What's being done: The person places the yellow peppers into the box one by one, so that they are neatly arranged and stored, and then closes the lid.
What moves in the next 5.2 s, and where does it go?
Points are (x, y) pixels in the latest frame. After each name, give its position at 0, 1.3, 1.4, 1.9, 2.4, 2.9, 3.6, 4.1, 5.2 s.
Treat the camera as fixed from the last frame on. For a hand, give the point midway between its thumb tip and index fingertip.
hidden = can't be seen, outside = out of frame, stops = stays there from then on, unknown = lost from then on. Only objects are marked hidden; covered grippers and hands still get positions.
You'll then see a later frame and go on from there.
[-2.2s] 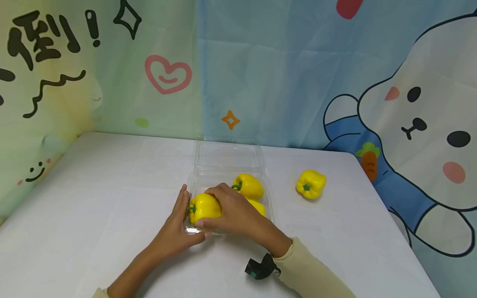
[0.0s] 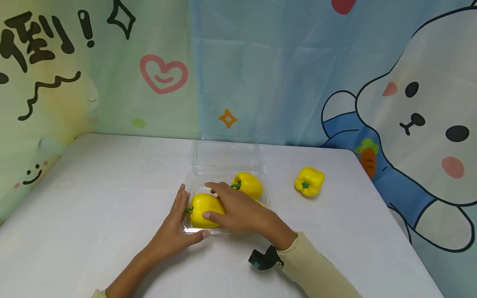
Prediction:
right hand: (212, 198) (215, 200) (215, 199) (217, 194) (230, 183) (251, 173) (285, 163) (301, 160) (315, 168)

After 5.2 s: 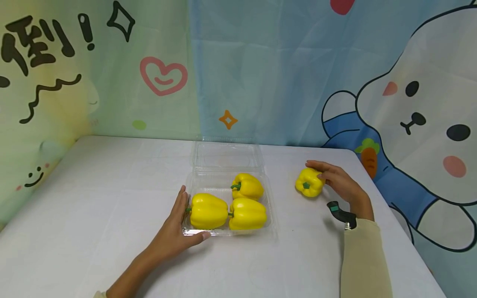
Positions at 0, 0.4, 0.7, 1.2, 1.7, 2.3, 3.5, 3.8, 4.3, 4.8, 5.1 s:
yellow bell pepper: (309, 183) (307, 183) (304, 182) (302, 178) (293, 169) (278, 160) (247, 162) (241, 165) (231, 170) (220, 179) (217, 179)
right hand: (316, 169) (317, 173) (313, 174) (310, 170) (303, 161) (289, 152) (260, 156) (254, 160) (243, 166) (231, 174) (228, 174)

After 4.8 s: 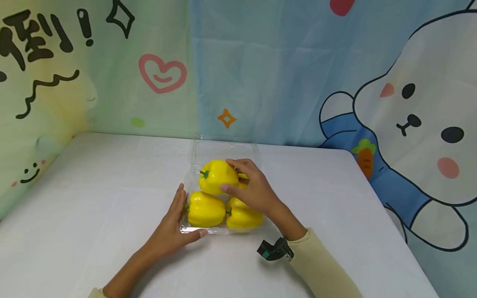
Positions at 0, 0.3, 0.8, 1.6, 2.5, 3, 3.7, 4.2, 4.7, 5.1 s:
yellow bell pepper: (219, 177) (217, 178) (214, 177) (210, 183) (209, 185) (208, 184) (208, 185) (208, 184) (211, 182) (211, 182)
right hand: (230, 173) (226, 173) (222, 172) (219, 177) (220, 181) (218, 181) (219, 181) (218, 180) (221, 175) (242, 159)

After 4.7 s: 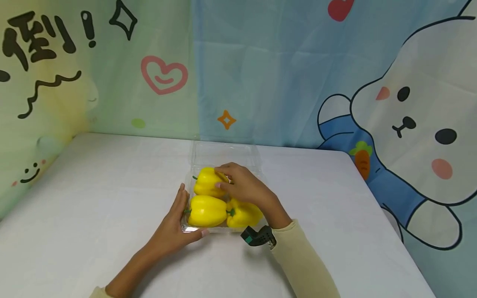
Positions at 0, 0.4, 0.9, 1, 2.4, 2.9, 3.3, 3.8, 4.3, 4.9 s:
right hand: (222, 175) (242, 159) (267, 154) (267, 155) (267, 153) (273, 144) (278, 138) (279, 135) (283, 133) (280, 143)

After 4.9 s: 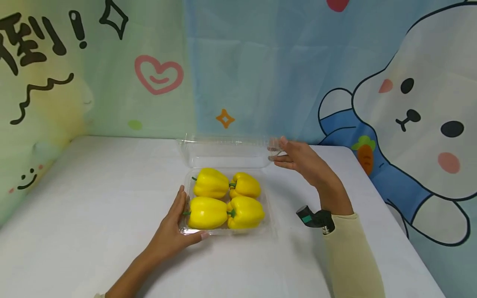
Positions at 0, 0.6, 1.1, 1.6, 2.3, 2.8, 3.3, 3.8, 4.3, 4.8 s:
left hand: (203, 207) (202, 206) (179, 190) (190, 193) (197, 205) (197, 207) (192, 204) (193, 215) (194, 228) (194, 228)
right hand: (279, 141) (281, 173) (276, 190) (273, 197) (273, 201) (272, 201) stops

